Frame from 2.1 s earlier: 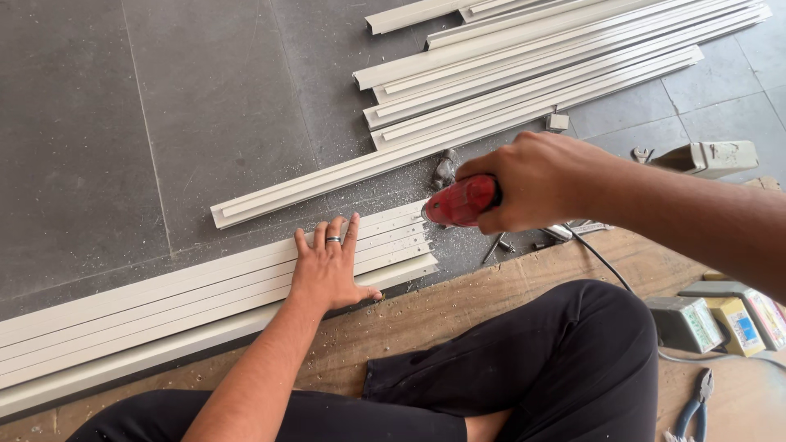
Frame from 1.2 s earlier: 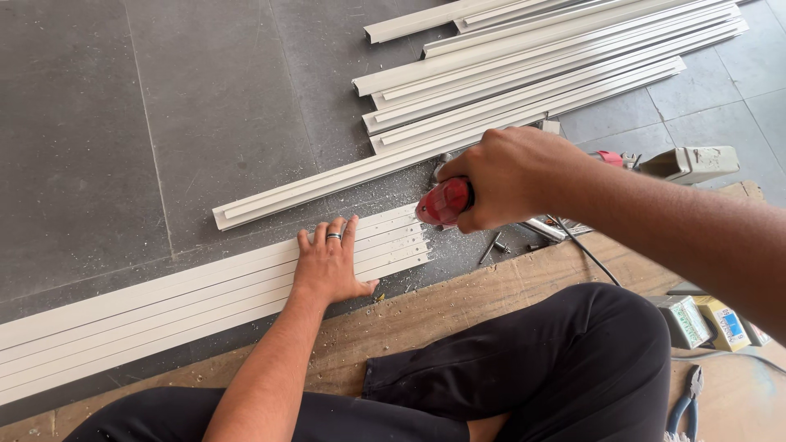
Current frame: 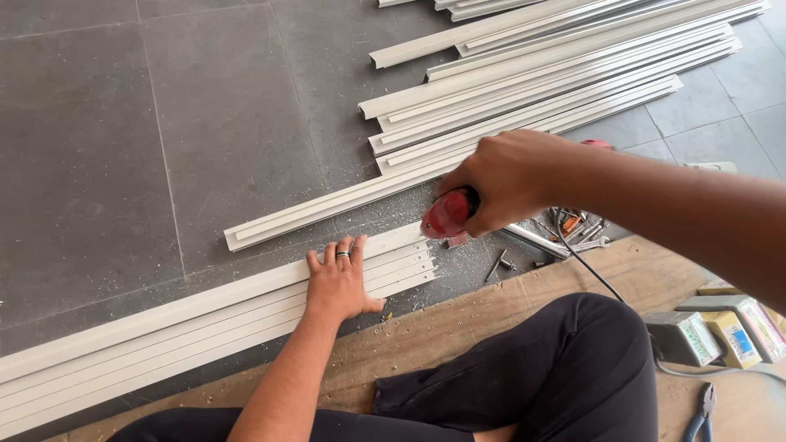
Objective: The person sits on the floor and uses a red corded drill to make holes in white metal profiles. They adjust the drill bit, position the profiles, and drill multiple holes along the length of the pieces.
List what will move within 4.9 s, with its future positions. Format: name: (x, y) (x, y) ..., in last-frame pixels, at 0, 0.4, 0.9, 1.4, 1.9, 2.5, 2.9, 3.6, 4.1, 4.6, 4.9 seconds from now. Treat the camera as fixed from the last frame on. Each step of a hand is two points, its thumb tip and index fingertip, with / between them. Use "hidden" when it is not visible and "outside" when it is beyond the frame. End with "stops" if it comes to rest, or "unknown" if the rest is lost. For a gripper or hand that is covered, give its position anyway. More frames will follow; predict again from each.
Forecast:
red corded drill: (454, 211) (479, 189) (487, 185) (483, 186) (477, 195) (477, 198) (464, 194) (463, 206) (464, 218) (590, 251) (662, 299)
right hand: (461, 244)/(446, 202) (493, 215)/(468, 175) (501, 207)/(483, 163) (495, 207)/(475, 165) (498, 221)/(469, 178) (500, 213)/(450, 187) (492, 210)/(446, 185) (487, 215)/(446, 194) (488, 230)/(446, 210) (601, 294)/(594, 248) (661, 338)/(679, 305)

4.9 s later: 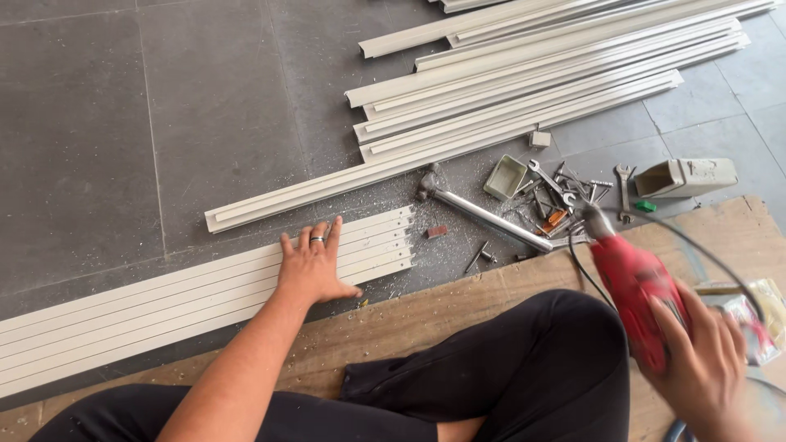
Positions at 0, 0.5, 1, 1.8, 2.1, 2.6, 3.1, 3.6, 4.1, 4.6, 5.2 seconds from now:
red corded drill: (641, 295) (638, 361) (638, 379) (638, 415) (638, 415) hidden hidden hidden hidden hidden hidden
bunch of white drilled metal profiles: (200, 282) (200, 282) (200, 282) (200, 282) (200, 282) (200, 282) (189, 259) (194, 261) (193, 259) (180, 251) (197, 259)
left hand: (358, 298)/(334, 219) (349, 299)/(335, 219) (346, 298)/(337, 219) (344, 301)/(327, 251) (345, 290)/(325, 261) (318, 296)/(320, 257) (334, 270)/(311, 236) (318, 264)/(297, 211) (313, 261)/(293, 218) (300, 231)/(295, 216) (320, 283)/(303, 223)
right hand: (638, 336)/(654, 300) (620, 372)/(634, 349) (635, 376)/(655, 352) (407, 277)/(415, 244) (408, 270)/(423, 241) (403, 237)/(423, 258) (391, 244)/(385, 180) (394, 245)/(388, 191) (393, 234)/(386, 188) (395, 213)/(369, 186) (390, 267)/(384, 201)

